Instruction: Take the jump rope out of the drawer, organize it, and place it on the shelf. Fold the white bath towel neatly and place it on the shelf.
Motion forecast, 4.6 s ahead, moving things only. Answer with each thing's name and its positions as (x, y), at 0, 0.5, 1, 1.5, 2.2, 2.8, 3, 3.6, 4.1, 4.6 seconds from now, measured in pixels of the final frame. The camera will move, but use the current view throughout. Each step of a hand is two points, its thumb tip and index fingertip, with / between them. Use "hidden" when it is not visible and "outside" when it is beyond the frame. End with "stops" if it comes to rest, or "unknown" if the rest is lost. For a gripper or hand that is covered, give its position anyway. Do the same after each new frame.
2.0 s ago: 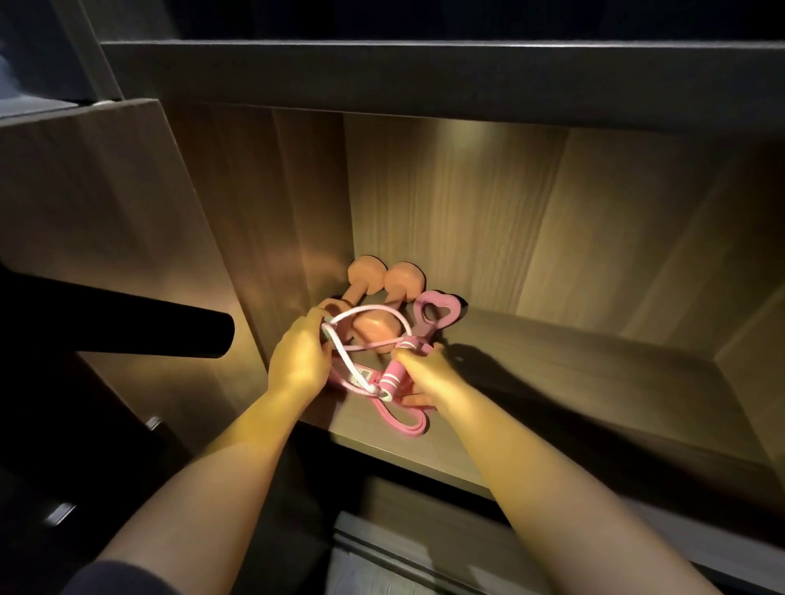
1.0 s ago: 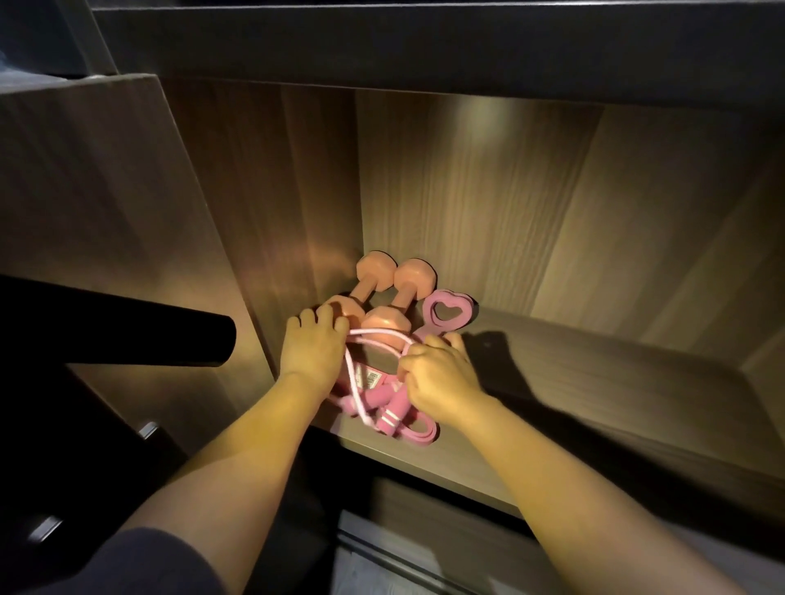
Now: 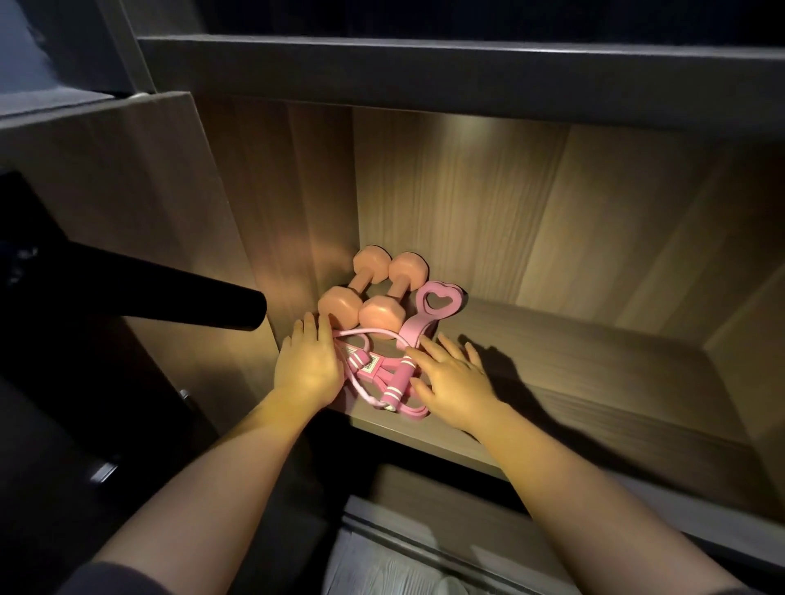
left hand: (337, 349)/(322, 313) (395, 407)/(369, 351) (573, 430)/(547, 377) (657, 365)/(585, 322) outside unknown
right hand: (412, 373)/(404, 341) (484, 418)/(485, 373) (613, 452)/(617, 400) (705, 421)/(656, 350) outside outside outside outside outside outside

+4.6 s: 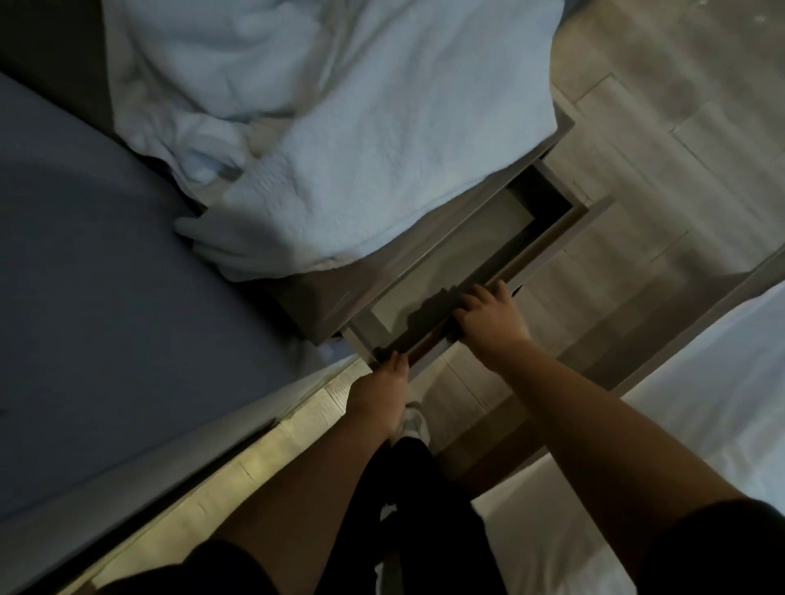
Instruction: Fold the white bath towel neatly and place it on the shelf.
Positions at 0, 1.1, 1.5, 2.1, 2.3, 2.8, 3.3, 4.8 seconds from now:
wooden drawer with black handle: (464, 272) (462, 256) (458, 257) (447, 241) (444, 240) (438, 246) (459, 228) (459, 228)
white bath towel: (343, 129) (343, 129) (343, 129) (343, 129) (343, 129) (343, 129) (343, 129) outside
left hand: (398, 379)/(401, 341) (398, 332)/(415, 343) (391, 333)/(400, 331) (370, 310)/(378, 297) (363, 298)/(367, 292) (371, 293)/(377, 285) (352, 198)/(314, 182) unknown
right hand: (461, 336)/(448, 313) (487, 253)/(487, 264) (478, 248)/(473, 254) (467, 238)/(455, 233) (461, 240)/(449, 226) (453, 237)/(445, 233) (446, 124)/(422, 56) unknown

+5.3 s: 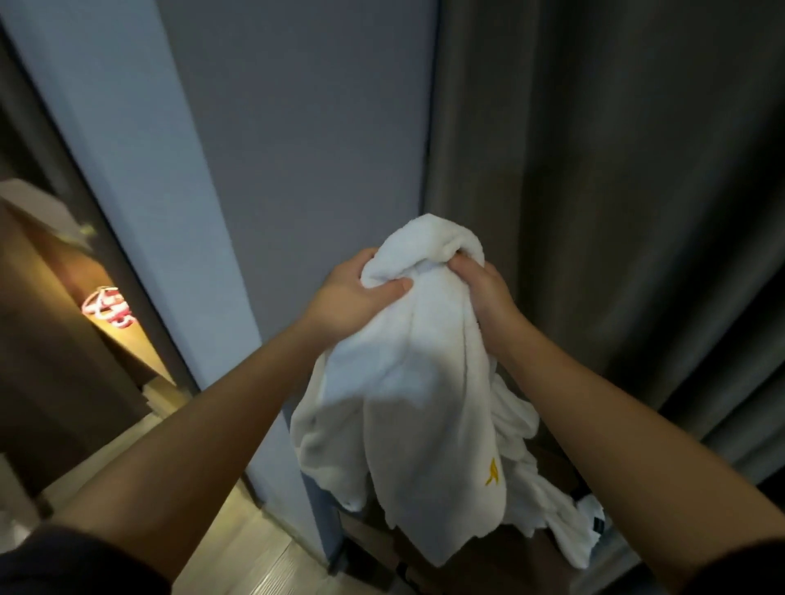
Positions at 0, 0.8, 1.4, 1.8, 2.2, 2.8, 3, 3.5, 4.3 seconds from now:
white bath towel: (411, 386) (132, 476) (50, 371) (60, 351) (31, 313) (50, 316) (52, 341) outside outside
left hand: (407, 277)/(398, 260) (61, 342)/(71, 329) outside/(8, 267) outside/(13, 250) (9, 226)/(14, 227) (34, 251)/(36, 249) (19, 281)/(15, 276) outside outside
right hand: (444, 251)/(435, 251) (115, 317)/(106, 328) (46, 267)/(51, 276) (50, 252)/(50, 260) (36, 236)/(37, 245) (45, 261)/(57, 263) (39, 289)/(36, 286) outside outside

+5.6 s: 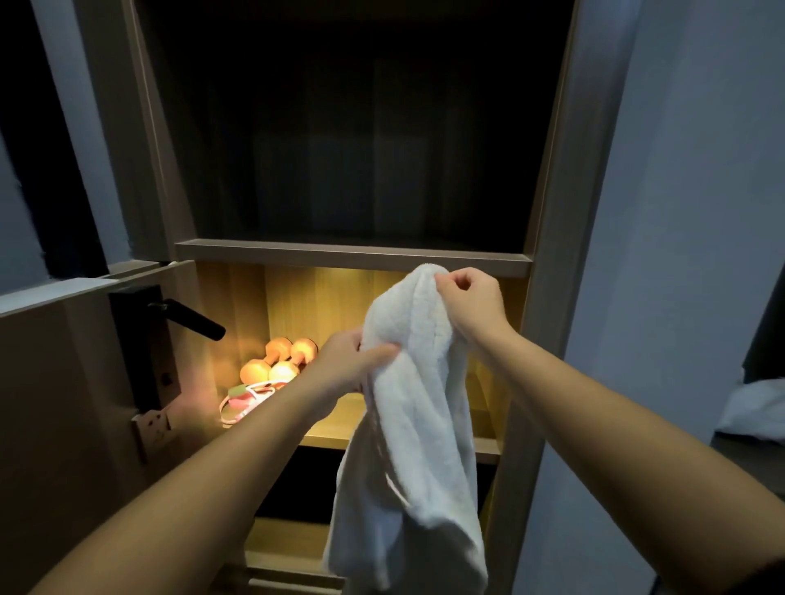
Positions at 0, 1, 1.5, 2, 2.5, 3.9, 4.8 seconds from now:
white bath towel: (411, 436) (400, 440) (421, 437) (408, 454) (393, 441) (414, 288) (409, 284)
left hand: (403, 338)/(396, 336) (395, 296)/(402, 335) (424, 360)/(414, 354) (386, 346)/(378, 351) (418, 245)/(413, 249) (364, 197)/(363, 200) (368, 171)/(372, 183)
right hand: (437, 273)/(436, 284) (434, 297)/(415, 294) (447, 293)/(429, 293) (473, 304)/(459, 307) (415, 302)/(400, 304) (491, 87)/(472, 113) (470, 89)/(459, 126)

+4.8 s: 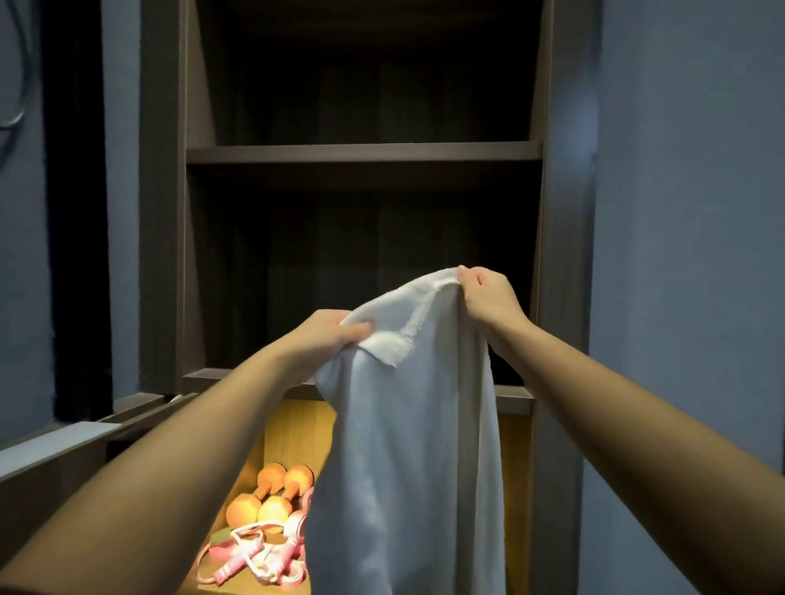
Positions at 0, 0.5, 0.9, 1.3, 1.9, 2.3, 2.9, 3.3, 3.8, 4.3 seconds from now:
white bath towel: (411, 442) (371, 450) (401, 454) (394, 458) (424, 455) (391, 483) (411, 475) (422, 480) (444, 480) (442, 501)
left hand: (372, 332)/(376, 340) (401, 289)/(399, 307) (405, 350)/(400, 353) (388, 292)/(382, 317) (376, 345)/(384, 358) (416, 318)/(416, 328) (366, 364)/(364, 374) (394, 337)/(402, 342) (407, 357)/(403, 364) (443, 334)/(446, 337)
right hand: (461, 265)/(453, 293) (414, 322)/(419, 289) (445, 277)/(439, 280) (427, 342)/(439, 298) (486, 309)/(476, 304) (394, 354)/(406, 353) (457, 345)/(461, 336) (402, 360)/(416, 363) (436, 360)/(441, 359) (425, 377)/(432, 368)

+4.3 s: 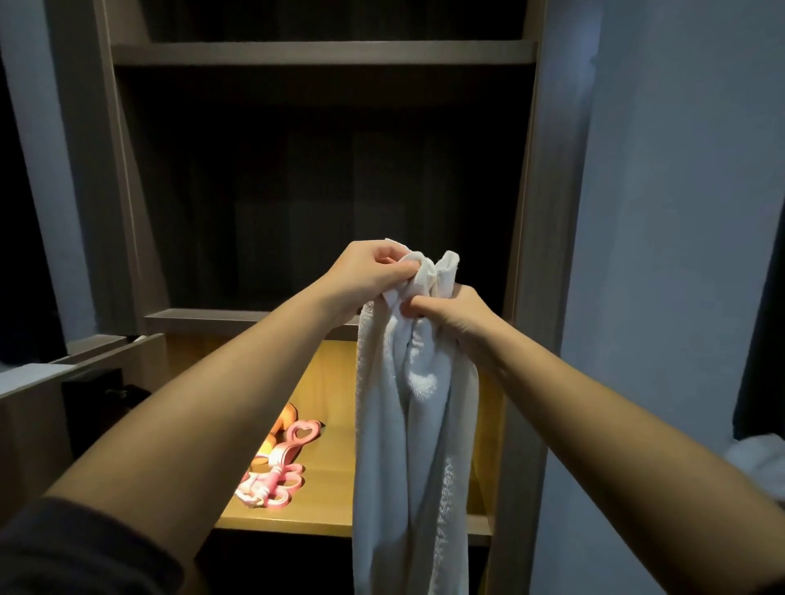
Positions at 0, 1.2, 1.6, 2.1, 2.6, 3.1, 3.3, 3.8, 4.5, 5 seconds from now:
white bath towel: (415, 429) (387, 491) (388, 548) (418, 477) (385, 485) (390, 485) (399, 497) (409, 586) (425, 566) (433, 544)
left hand: (418, 263)/(420, 266) (393, 417)/(384, 412) (401, 488)/(405, 452) (418, 528)/(400, 485) (370, 451)/(358, 422) (340, 458)/(347, 429) (361, 465)/(375, 443) (407, 509)/(408, 465) (429, 583)/(395, 481) (427, 593)/(404, 512)
right hand: (398, 308)/(407, 300) (428, 437)/(446, 353) (409, 502)/(435, 452) (472, 419)/(487, 400) (470, 506)/(463, 410) (492, 458)/(522, 401) (508, 437)/(526, 407) (416, 530)/(444, 440) (452, 509)/(467, 478) (468, 483)/(487, 456)

